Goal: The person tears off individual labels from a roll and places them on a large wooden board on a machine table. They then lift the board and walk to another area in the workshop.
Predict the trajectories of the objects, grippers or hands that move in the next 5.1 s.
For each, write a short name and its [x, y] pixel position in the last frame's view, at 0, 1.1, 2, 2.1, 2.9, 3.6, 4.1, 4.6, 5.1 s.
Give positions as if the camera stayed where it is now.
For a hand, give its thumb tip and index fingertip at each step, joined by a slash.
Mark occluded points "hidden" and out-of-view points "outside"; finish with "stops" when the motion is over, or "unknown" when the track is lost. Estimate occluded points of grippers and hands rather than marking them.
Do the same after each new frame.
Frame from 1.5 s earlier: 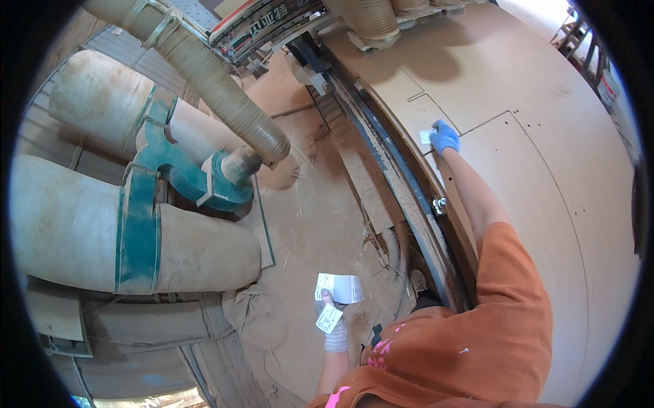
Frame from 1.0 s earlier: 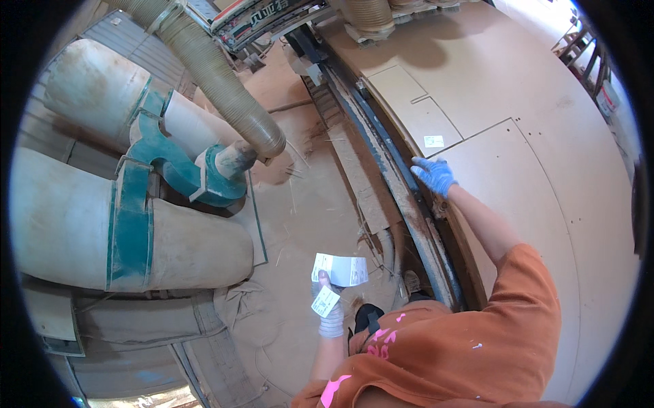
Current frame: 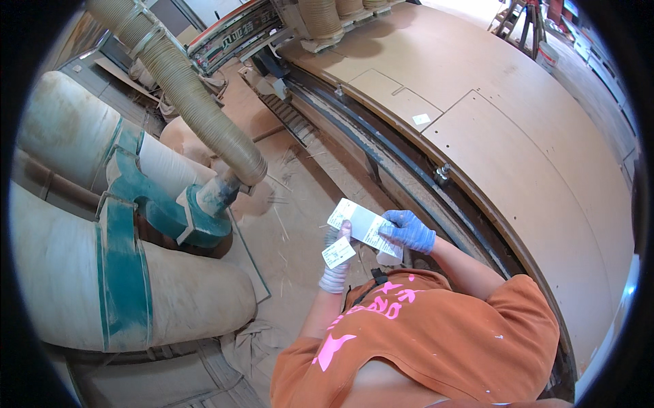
white label backing strip: [365, 225] [355, 246] [358, 247] [357, 247] [359, 248] [361, 252] [369, 250] [394, 210] [407, 188]
small white printed label: [338, 253] [327, 270] [332, 274] [332, 274] [328, 277] [332, 275] [343, 274] [370, 232] [388, 220]
left hand: [346, 221]/[349, 213] [337, 243]/[339, 232] [343, 246]/[342, 236] [343, 246]/[342, 236] [340, 248]/[340, 239] [342, 246]/[343, 237] [364, 251]/[365, 245] [387, 208]/[387, 200] [398, 191]/[391, 182]
right hand: [380, 232]/[377, 229] [377, 251]/[375, 239] [393, 250]/[388, 236] [393, 250]/[388, 236] [395, 246]/[392, 232] [396, 248]/[389, 235] [385, 257]/[374, 244] [413, 206]/[402, 199] [422, 172]/[411, 170]

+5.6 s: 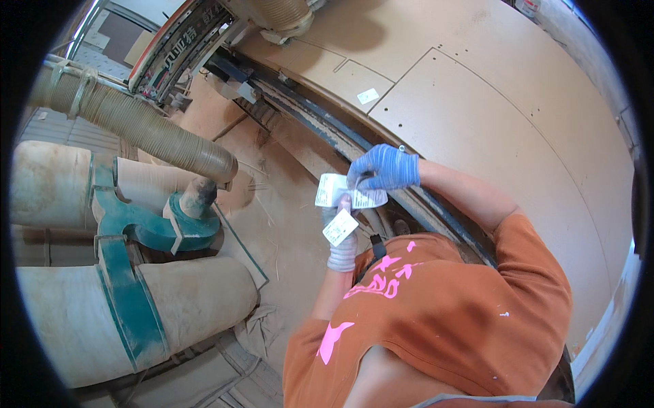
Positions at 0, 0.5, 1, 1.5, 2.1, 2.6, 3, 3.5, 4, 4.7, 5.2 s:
white label backing strip: [350, 192] [336, 193] [319, 214] [328, 197] [311, 259] [302, 286] [299, 284] [295, 285] [290, 296] [295, 304] [329, 274]
small white printed label: [340, 227] [327, 227] [316, 248] [321, 237] [285, 292] [283, 303] [270, 296] [262, 297] [257, 305] [270, 306] [302, 281]
small white printed label: hidden [363, 119] [388, 68] [393, 57] stops
left hand: [345, 195]/[341, 185] [328, 198]/[320, 193] [311, 219]/[308, 217] [325, 206]/[317, 197] [293, 265]/[291, 247] [291, 285]/[292, 274] [272, 273]/[267, 258] [262, 275]/[257, 260] [256, 284]/[257, 269] [273, 289]/[283, 274] [321, 263]/[322, 246]
right hand: [365, 187]/[354, 183] [370, 121]/[368, 119] [390, 72]/[392, 65] [375, 146]/[369, 135] [329, 267]/[330, 256] [325, 294]/[326, 284] [345, 294]/[343, 280] [354, 293]/[350, 278] [348, 308]/[341, 289] [321, 326]/[304, 314] [368, 303]/[354, 296]

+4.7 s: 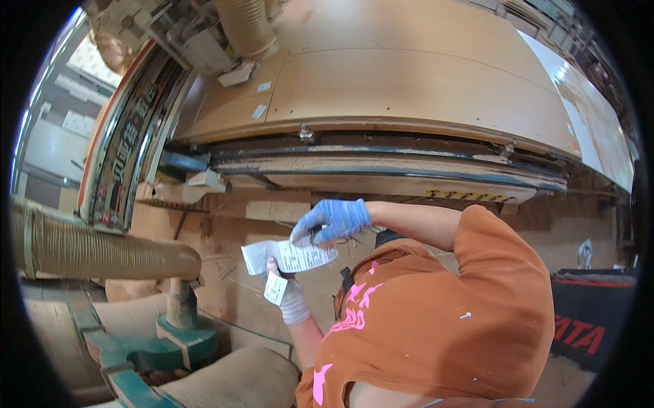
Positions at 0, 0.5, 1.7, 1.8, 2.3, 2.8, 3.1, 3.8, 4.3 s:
white label backing strip: [289, 255] [297, 207] [365, 105] [363, 101] [366, 100] [364, 103] [355, 110] [351, 113] [348, 103]
small white printed label: [275, 289] [286, 242] [351, 125] [350, 122] [354, 120] [352, 125] [348, 125] [349, 129] [344, 118]
small white printed label: hidden hidden hidden hidden hidden hidden [415, 61] [442, 61] [438, 53]
left hand: [266, 262]/[268, 251] [289, 212]/[284, 206] [354, 106]/[350, 107] [352, 104]/[348, 105] [356, 102]/[350, 103] [354, 107]/[346, 108] [352, 106]/[339, 111] [351, 110]/[339, 114] [346, 99]/[337, 105]
right hand: [317, 243]/[296, 241] [337, 197]/[320, 195] [390, 96]/[382, 95] [390, 93]/[381, 92] [391, 90]/[383, 90] [390, 94]/[386, 95] [421, 59]/[420, 58] [448, 58]/[449, 54] [424, 58]/[429, 56]

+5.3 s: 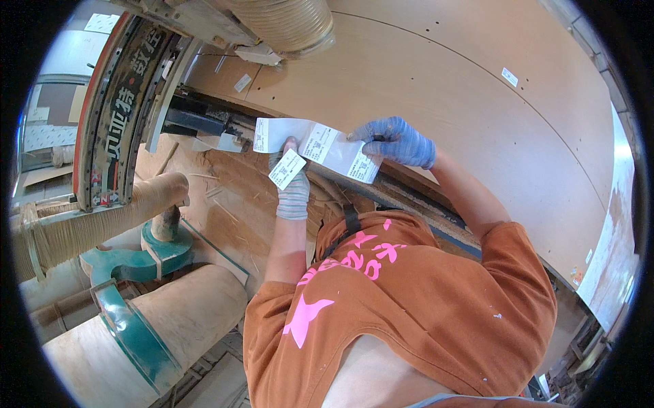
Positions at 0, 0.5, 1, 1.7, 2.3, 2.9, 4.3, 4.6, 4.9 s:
white label backing strip: [318, 145] [319, 141] [302, 146] [311, 148] [274, 164] [225, 219] [202, 268] [203, 272] [204, 258]
small white printed label: [287, 169] [287, 171] [289, 173] [301, 177] [278, 196] [233, 245] [213, 288] [217, 283] [222, 277]
small white printed label: [363, 166] [377, 144] [514, 64] [506, 67] stops
small white printed label: hidden hidden hidden hidden [245, 171] [203, 226] [186, 273] [190, 264] [192, 255]
small white printed label: [319, 143] [316, 142] [316, 151] [334, 153] [300, 165] [245, 217] [215, 268] [218, 276] [213, 252]
left hand: [291, 137]/[288, 132] [291, 143]/[290, 137] [297, 146]/[291, 141] [305, 151]/[303, 144] [271, 169]/[272, 161] [221, 225]/[219, 214] [199, 273]/[196, 263] [206, 266]/[202, 257] [211, 259]/[208, 251]
right hand: [366, 149]/[352, 139] [381, 139]/[375, 135] [513, 66]/[517, 66] [497, 71]/[508, 66] [374, 127]/[368, 119] [251, 225]/[243, 215] [217, 276]/[214, 268] [211, 281]/[204, 267] [225, 264]/[216, 262]

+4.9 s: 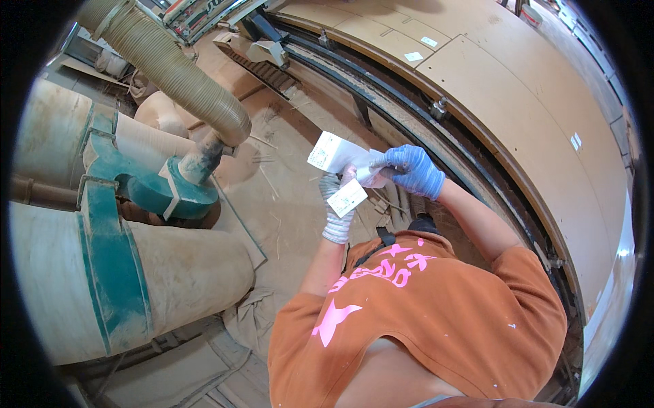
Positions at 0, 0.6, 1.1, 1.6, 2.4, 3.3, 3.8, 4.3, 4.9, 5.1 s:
white label backing strip: [345, 159] [362, 98] [368, 69] [382, 64] [324, 66] [298, 47] [293, 60] [287, 60] [324, 37] [340, 36]
small white printed label: [346, 198] [368, 131] [370, 94] [383, 87] [313, 78] [293, 64] [283, 72] [280, 73] [325, 49] [351, 44]
small white printed label: [323, 150] [343, 95] [343, 69] [364, 60] [333, 19] stops
small white printed label: [372, 152] [384, 99] [391, 66] [405, 59] [331, 56] [305, 39] [345, 12] [357, 11] [353, 2] [353, 2]
left hand: [351, 166]/[348, 157] [369, 105]/[365, 101] [370, 73]/[364, 70] [385, 68]/[380, 67] [322, 63]/[320, 63] [298, 50]/[297, 50] [287, 59]/[286, 61] [283, 61]/[282, 61] [323, 37]/[320, 37] [340, 37]/[338, 38]
right hand: [385, 173]/[375, 165] [396, 107]/[387, 99] [394, 63]/[385, 58] [383, 52]/[374, 49] [336, 17]/[336, 16] [315, 43]/[309, 42] [350, 11]/[351, 13] [349, 23]/[356, 15] [335, 39]/[335, 38] [356, 38]/[354, 38]

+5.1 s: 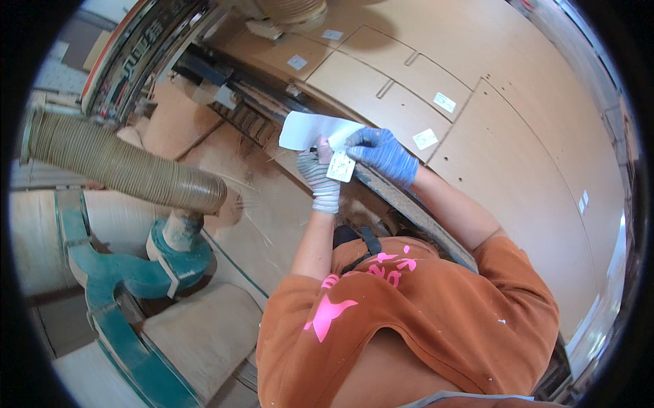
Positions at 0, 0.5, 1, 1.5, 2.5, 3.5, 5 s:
white label backing strip: [320, 133] [343, 171] [371, 231] [382, 296] [544, 327] [559, 290] [559, 292]
small white printed label: [341, 166] [434, 154] [491, 240] [499, 332] [557, 369] [598, 297] [605, 275]
left hand: [320, 137]/[317, 134] [334, 175]/[332, 167] [361, 241]/[353, 221] [380, 299]/[381, 287] [548, 322]/[548, 319] [571, 276]/[572, 269] [569, 280]/[570, 276]
right hand: [348, 153]/[345, 148] [434, 142]/[425, 135] [488, 228]/[484, 218] [499, 316]/[504, 306] [556, 363]/[559, 360] [595, 294]/[594, 294] [573, 298]/[581, 294]

